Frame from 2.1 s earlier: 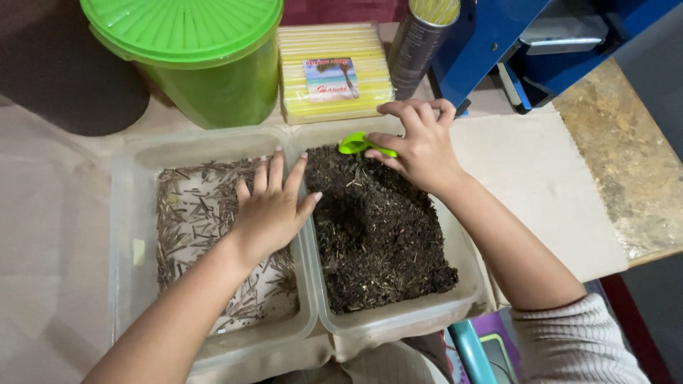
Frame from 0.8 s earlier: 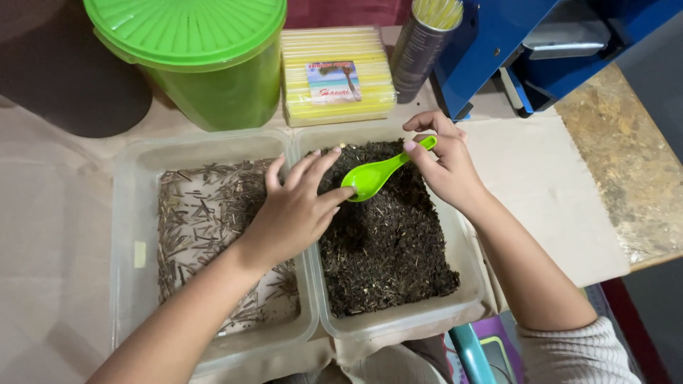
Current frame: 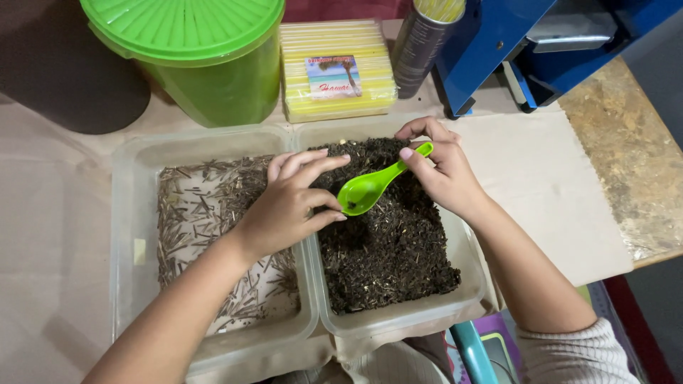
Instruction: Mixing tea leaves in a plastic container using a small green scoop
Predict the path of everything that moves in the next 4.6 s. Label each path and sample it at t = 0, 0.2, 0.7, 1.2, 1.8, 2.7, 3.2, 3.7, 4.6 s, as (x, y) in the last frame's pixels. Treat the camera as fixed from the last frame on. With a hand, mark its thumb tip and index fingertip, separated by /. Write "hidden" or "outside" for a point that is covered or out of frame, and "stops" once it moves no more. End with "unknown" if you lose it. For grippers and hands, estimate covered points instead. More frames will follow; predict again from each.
small green plastic scoop: (379, 182) (381, 180) (397, 132) (399, 132) (410, 227) (368, 144) (379, 148) (387, 155) (383, 180)
left hand: (343, 215)/(339, 211) (341, 209)/(339, 207) (329, 197)/(329, 197) (294, 177)/(296, 175) (325, 196)/(303, 163) (324, 205)/(310, 168) (324, 204)/(310, 169) (324, 206)/(310, 172) (349, 216)/(349, 211)
right hand: (405, 149)/(404, 166) (407, 149)/(408, 165) (409, 142)/(415, 132) (412, 143)/(415, 134) (418, 231)/(428, 229) (375, 145)/(383, 136) (395, 134)/(401, 135) (401, 139)/(408, 142) (403, 148)/(400, 156)

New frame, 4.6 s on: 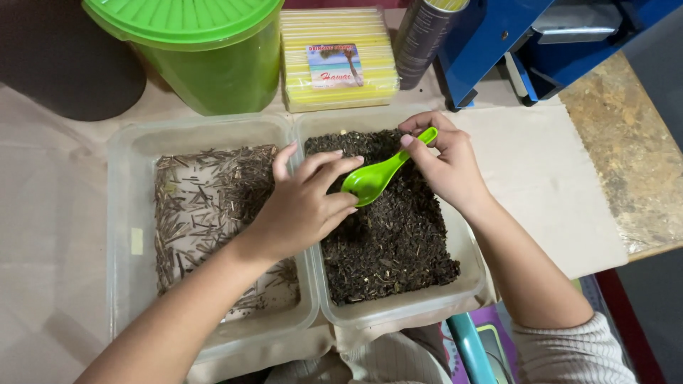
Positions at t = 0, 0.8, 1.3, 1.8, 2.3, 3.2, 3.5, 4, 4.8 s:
small green plastic scoop: (384, 172) (404, 128) (411, 176) (412, 191) (416, 143) (407, 131) (396, 150) (397, 134) (411, 158)
left hand: (350, 207)/(350, 202) (262, 167)/(274, 154) (326, 188)/(313, 162) (321, 192)/(315, 169) (322, 192)/(321, 177) stops
right hand: (405, 140)/(401, 147) (412, 131)/(420, 124) (410, 171)/(425, 173) (419, 185)/(440, 190) (438, 117)/(449, 130) (421, 105)/(430, 120) (382, 142)/(399, 143) (392, 129)/(409, 124) (399, 147)/(415, 148)

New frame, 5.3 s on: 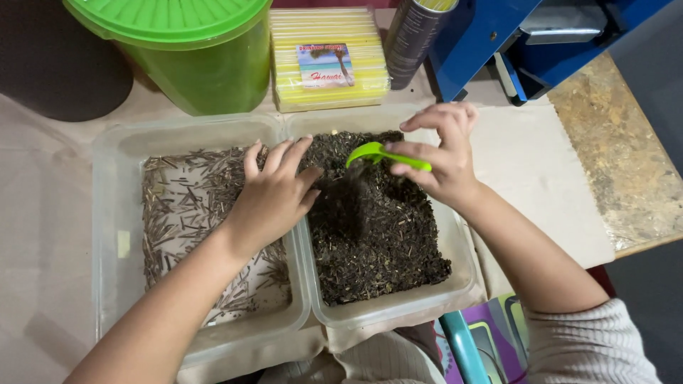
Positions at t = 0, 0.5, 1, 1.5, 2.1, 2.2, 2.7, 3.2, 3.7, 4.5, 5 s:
small green plastic scoop: (380, 153) (367, 172) (392, 127) (399, 129) (394, 136) (393, 137) (368, 167) (362, 169) (362, 172) (362, 169) (353, 143)
left hand: (315, 191)/(315, 175) (314, 192)/(316, 178) (315, 191)/(317, 177) (315, 191)/(317, 177) (315, 191)/(318, 180) (315, 191)/(318, 180) (324, 195)/(334, 182) (324, 206)/(328, 196) (331, 206)/(336, 196) (334, 198)/(333, 196) (326, 188)/(330, 184)
right hand: (390, 172)/(387, 148) (363, 187)/(371, 171) (397, 137)/(401, 124) (414, 128)/(418, 126) (408, 128)/(415, 131) (409, 127)/(414, 130) (381, 154)/(380, 153) (374, 153)/(371, 155) (374, 153)/(369, 157) (376, 149)/(372, 152) (364, 159)/(362, 143)

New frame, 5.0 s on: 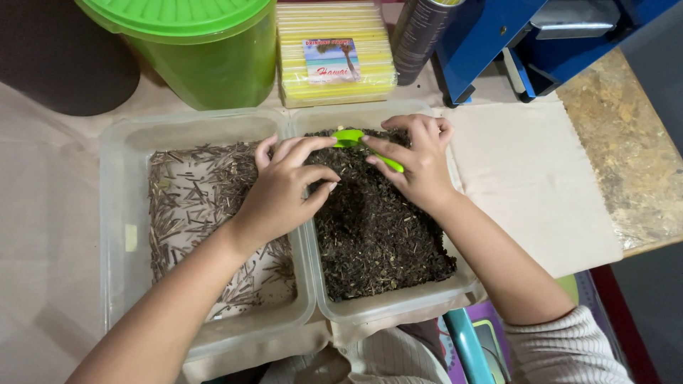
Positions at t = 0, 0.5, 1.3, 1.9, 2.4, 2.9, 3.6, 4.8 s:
small green plastic scoop: (357, 141) (367, 142) (381, 133) (386, 185) (323, 141) (379, 193) (345, 144) (392, 162)
left hand: (331, 186)/(335, 182) (329, 188)/(332, 184) (279, 174)/(281, 150) (312, 177)/(301, 152) stops
right hand: (368, 157)/(366, 141) (377, 146)/(385, 142) (382, 144)/(385, 133) (398, 189)/(395, 187) (330, 148)/(328, 137) (395, 200)/(388, 193) (362, 150)/(354, 137) (408, 171)/(409, 157)

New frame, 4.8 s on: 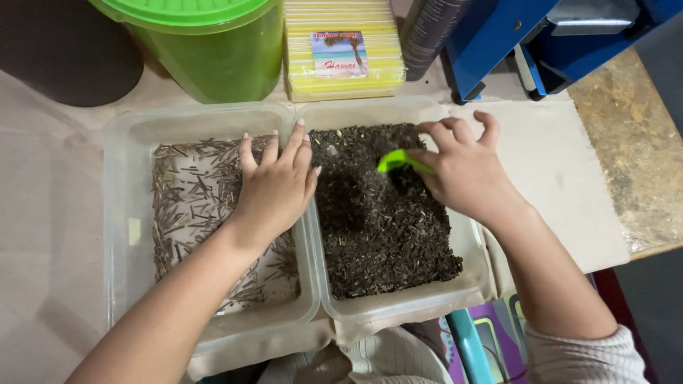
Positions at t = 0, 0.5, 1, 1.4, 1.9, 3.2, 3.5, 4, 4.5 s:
small green plastic scoop: (400, 159) (389, 248) (381, 157) (429, 214) (392, 173) (366, 199) (362, 159) (360, 157) (352, 159)
right hand: (416, 169)/(417, 155) (408, 242)/(399, 244) (406, 170)/(406, 164) (452, 216)/(446, 215) (411, 175)/(416, 168) (384, 204)/(396, 205) (383, 163)/(395, 165) (378, 160)/(392, 164) (369, 159)/(381, 166)

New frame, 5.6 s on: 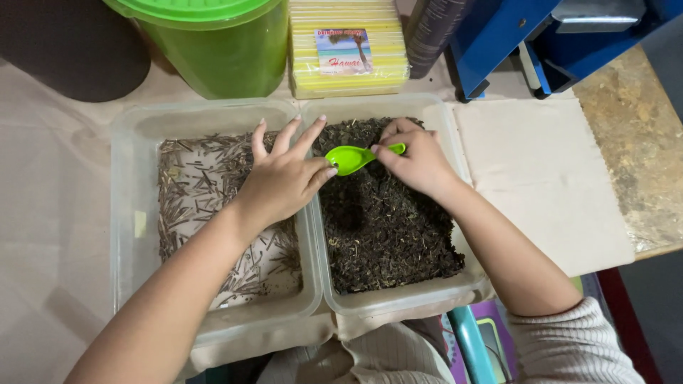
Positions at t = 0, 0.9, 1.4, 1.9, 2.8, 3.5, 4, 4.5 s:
small green plastic scoop: (360, 157) (368, 147) (368, 148) (368, 151) (367, 150) (373, 129) (392, 172) (391, 180)
left hand: (334, 169)/(323, 173) (325, 169)/(333, 159) (324, 171)/(330, 163) (327, 172)/(329, 168) (324, 162)/(325, 166) (328, 165)/(310, 137) (331, 178)/(318, 145) (331, 179)/(317, 142)
right hand: (376, 150)/(382, 161) (385, 134)/(397, 156) (386, 136)/(398, 158) (385, 137)/(397, 159) (387, 137)/(398, 159) (376, 142)/(384, 129) (398, 159)/(415, 158) (392, 173)/(410, 173)

